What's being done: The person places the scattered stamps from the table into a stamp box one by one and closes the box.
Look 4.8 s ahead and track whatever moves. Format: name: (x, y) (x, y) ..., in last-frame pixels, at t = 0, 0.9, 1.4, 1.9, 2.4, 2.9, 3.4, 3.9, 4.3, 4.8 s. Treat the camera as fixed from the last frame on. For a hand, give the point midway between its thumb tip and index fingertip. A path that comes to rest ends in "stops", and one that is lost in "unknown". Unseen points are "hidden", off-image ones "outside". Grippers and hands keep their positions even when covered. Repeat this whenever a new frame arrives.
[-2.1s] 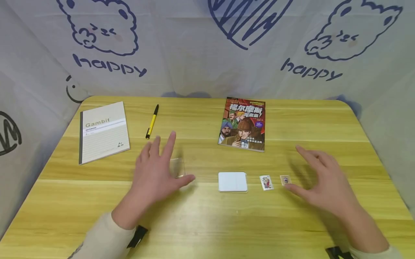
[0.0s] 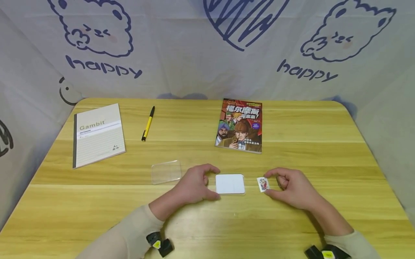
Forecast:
white stamp with red figure: (263, 184) (264, 183) (253, 182) (232, 180) (226, 181) stops
right hand: (260, 182) (261, 181) (250, 180) (230, 179) (224, 179) (225, 179) (228, 179) (229, 180) (228, 180) (242, 176)

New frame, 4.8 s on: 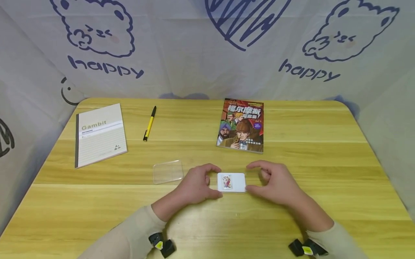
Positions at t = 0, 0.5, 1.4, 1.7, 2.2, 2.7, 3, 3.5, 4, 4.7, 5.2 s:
small tan stamp with dark emblem: (285, 181) (285, 181) (285, 182) (285, 182) (286, 184) (284, 185) (272, 185) (252, 183) (243, 180) stops
right hand: (243, 176) (266, 177) (279, 179) (280, 180) (281, 181) (279, 184) (269, 183) (249, 182) (240, 180) stops

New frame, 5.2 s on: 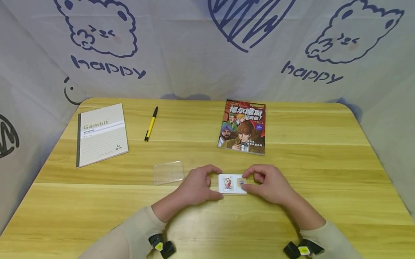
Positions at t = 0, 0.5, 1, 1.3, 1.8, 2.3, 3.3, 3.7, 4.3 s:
left hand: (221, 182) (220, 182) (221, 182) (220, 182) (220, 182) (220, 183) (175, 174) (157, 169) (164, 173)

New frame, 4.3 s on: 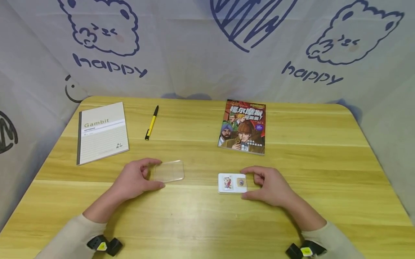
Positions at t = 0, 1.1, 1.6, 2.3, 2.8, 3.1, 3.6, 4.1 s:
clear plastic box lid: (169, 172) (220, 177) (234, 181) (233, 182) stops
left hand: (164, 172) (212, 176) (225, 179) stops

